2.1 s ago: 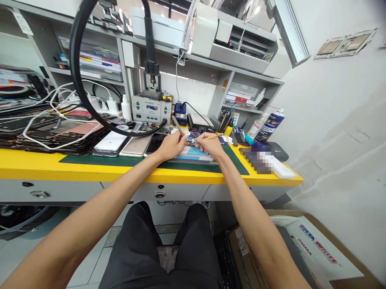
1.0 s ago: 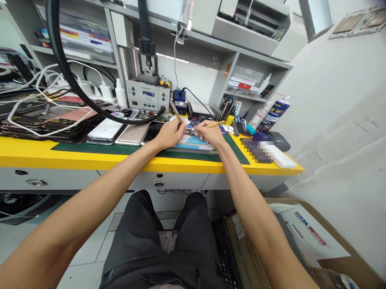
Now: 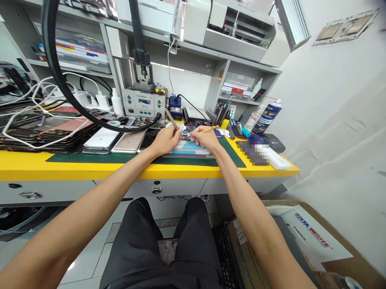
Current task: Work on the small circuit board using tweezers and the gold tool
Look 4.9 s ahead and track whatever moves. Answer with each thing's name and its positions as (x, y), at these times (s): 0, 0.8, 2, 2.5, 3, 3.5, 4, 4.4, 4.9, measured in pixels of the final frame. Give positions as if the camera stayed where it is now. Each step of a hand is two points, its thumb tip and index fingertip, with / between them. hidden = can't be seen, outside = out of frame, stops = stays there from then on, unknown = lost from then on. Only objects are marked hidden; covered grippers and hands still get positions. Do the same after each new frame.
metal tweezers: (173, 120) (177, 124) (172, 126) (171, 126) (169, 130) (171, 124) (171, 123) (167, 118) (166, 117)
gold-handled tool: (206, 130) (208, 130) (207, 125) (206, 126) (207, 125) (204, 134) (203, 135) (203, 133) (201, 135)
left hand: (184, 131)/(180, 133) (185, 132)/(178, 135) (183, 127)/(182, 135) (183, 129)/(180, 138) (182, 134)/(179, 142) (183, 126)/(180, 135) (182, 124)/(179, 133) (180, 119)/(177, 129) (180, 118)/(176, 129)

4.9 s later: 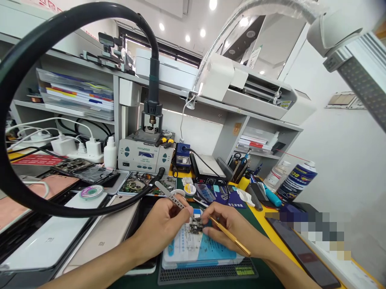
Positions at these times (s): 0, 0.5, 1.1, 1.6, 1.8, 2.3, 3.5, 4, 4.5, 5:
metal tweezers: (173, 198) (177, 201) (177, 203) (175, 206) (173, 205) (173, 204) (176, 207) stops
gold-handled tool: (227, 233) (228, 229) (230, 218) (222, 219) (223, 219) (223, 221) (222, 222) stops
left hand: (197, 206)/(187, 221) (199, 209)/(188, 222) (197, 213)/(194, 218) (193, 218)/(191, 219) (189, 216)/(189, 217) (191, 218)/(186, 216) (193, 222)/(190, 221) stops
right hand: (206, 231)/(205, 223) (205, 222)/(205, 218) (209, 208)/(208, 208) (209, 210)/(206, 205) (210, 211)/(207, 205) (212, 212)/(207, 208) (210, 213)/(206, 210) stops

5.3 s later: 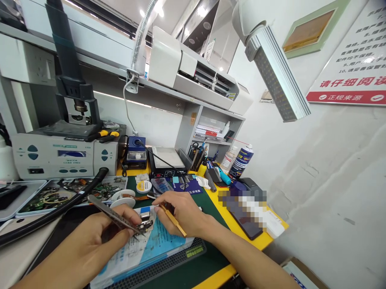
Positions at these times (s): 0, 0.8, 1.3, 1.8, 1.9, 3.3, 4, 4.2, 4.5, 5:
gold-handled tool: (170, 216) (170, 217) (170, 217) (170, 217) (171, 217) (170, 217) (170, 215) (170, 215) (170, 216) (180, 203)
left hand: (136, 227)/(137, 229) (135, 228)/(138, 231) (134, 232)/(139, 231) (132, 234)/(138, 230) (133, 235)/(138, 229) (129, 230)/(134, 229) (132, 227)/(137, 228) unknown
right hand: (157, 211)/(153, 208) (156, 211)/(152, 208) (156, 211)/(152, 209) (157, 212)/(152, 209) (157, 211)/(152, 209) (157, 211)/(152, 208) (157, 210)/(153, 207) (157, 210)/(153, 207) (158, 210)/(153, 207) (157, 201)/(157, 208)

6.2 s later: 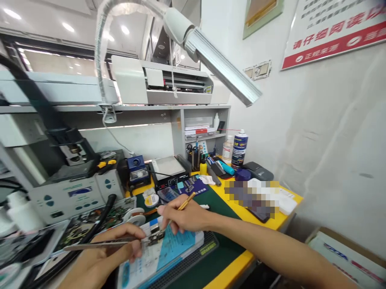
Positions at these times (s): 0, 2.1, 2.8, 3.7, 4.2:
metal tweezers: hidden hidden (116, 253) (114, 251) (132, 254)
gold-handled tool: (183, 205) (184, 203) (183, 208) (177, 219) (172, 230)
right hand: (156, 211)/(163, 232) (159, 202)/(167, 226) (155, 211)/(166, 235) (168, 213)/(161, 209) (173, 211)/(160, 213)

